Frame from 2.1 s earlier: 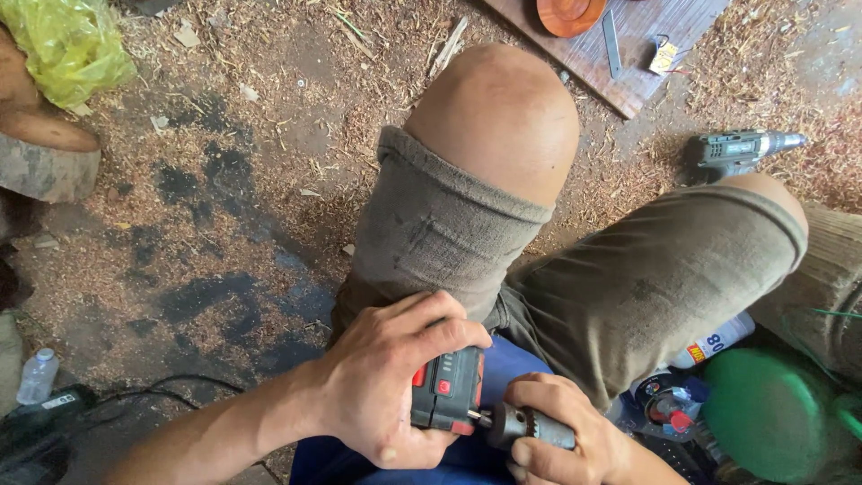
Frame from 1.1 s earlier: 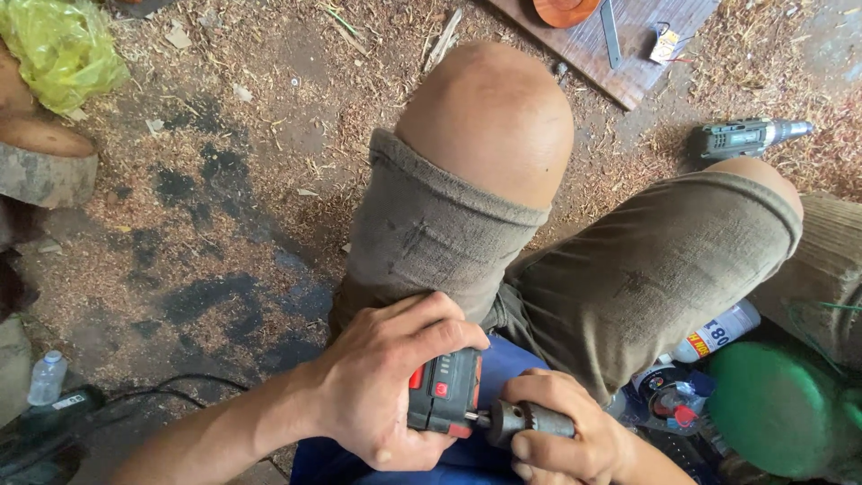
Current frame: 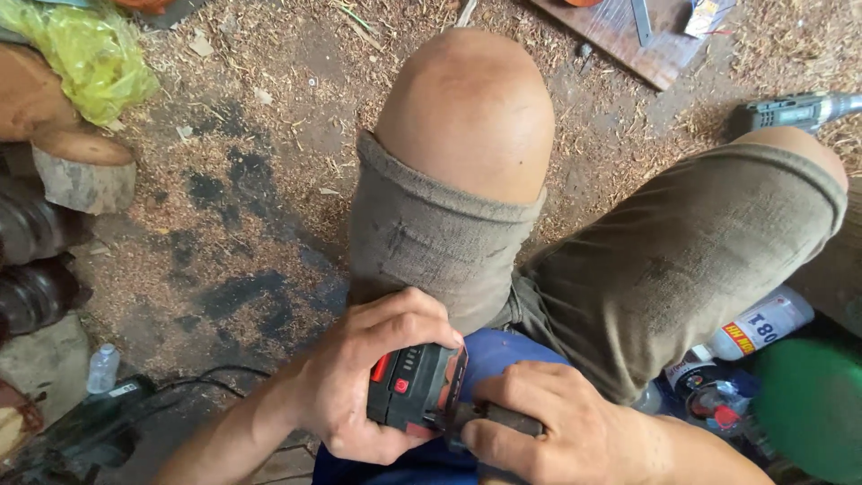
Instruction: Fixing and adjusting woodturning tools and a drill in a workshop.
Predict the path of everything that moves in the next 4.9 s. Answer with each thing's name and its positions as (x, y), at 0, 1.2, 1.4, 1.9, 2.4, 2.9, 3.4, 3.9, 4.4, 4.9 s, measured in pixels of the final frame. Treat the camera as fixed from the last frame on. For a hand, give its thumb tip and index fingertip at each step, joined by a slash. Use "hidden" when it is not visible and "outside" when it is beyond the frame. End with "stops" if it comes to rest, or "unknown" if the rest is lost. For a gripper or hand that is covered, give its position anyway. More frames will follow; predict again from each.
black and red battery pack: (415, 388) (436, 381) (446, 373) (444, 419) (447, 412) (450, 413) (482, 420) (487, 407) (494, 409) (484, 412)
metal drill chuck with bit: (492, 426) (531, 407) (538, 396) (551, 402) (546, 398) (549, 408) (565, 446) (554, 418) (567, 415) (549, 423)
left hand: (423, 430)/(452, 340) (448, 423)/(470, 349) (456, 415)/(474, 357) (469, 426)/(495, 368) (466, 419)/(496, 374) (465, 431)/(496, 379) (497, 451)/(513, 372) (492, 434)/(511, 373) (491, 430)/(507, 371) (485, 436)/(507, 378)
right hand: (481, 472)/(470, 432) (522, 453)/(521, 410) (533, 436)/(542, 375) (546, 443)/(552, 371) (530, 439)/(534, 381) (553, 484)/(549, 394) (546, 472)/(528, 399) (524, 432)/(532, 400) (541, 437)/(530, 398) (528, 408)/(539, 416)

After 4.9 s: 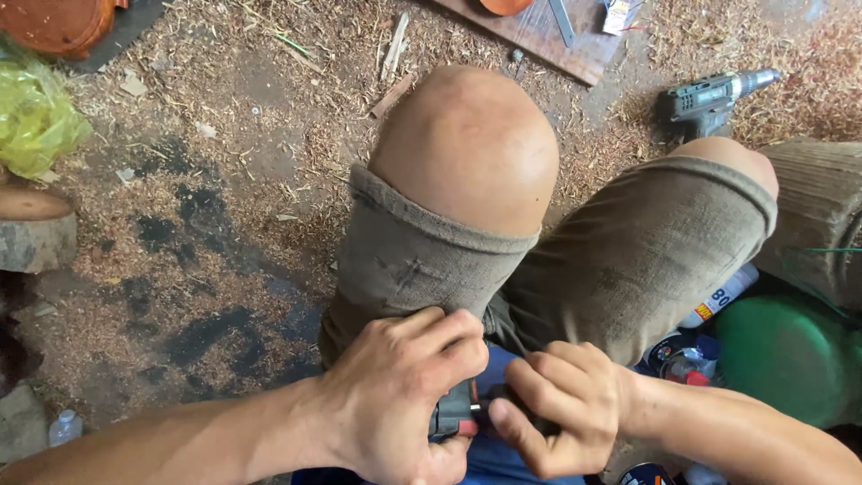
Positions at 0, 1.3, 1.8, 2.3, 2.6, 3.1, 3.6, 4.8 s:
black and red battery pack: (451, 410) (454, 404) (453, 406) (414, 407) (412, 396) (447, 412) (435, 277) hidden
metal drill chuck with bit: (516, 410) (503, 408) (517, 408) (496, 422) (499, 418) (574, 331) (655, 238) hidden
left hand: (456, 433)/(469, 371) (453, 429)/(519, 298) (455, 435)/(506, 298) (422, 445)/(449, 390) (428, 442)/(445, 374) (454, 443)/(520, 384) (456, 270)/(501, 157) unknown
right hand: (496, 399)/(504, 403) (484, 408)/(500, 401) (551, 388)/(516, 347) (468, 453)/(504, 471) (500, 473)/(495, 384) (506, 447)/(490, 409) (606, 258)/(635, 208) unknown

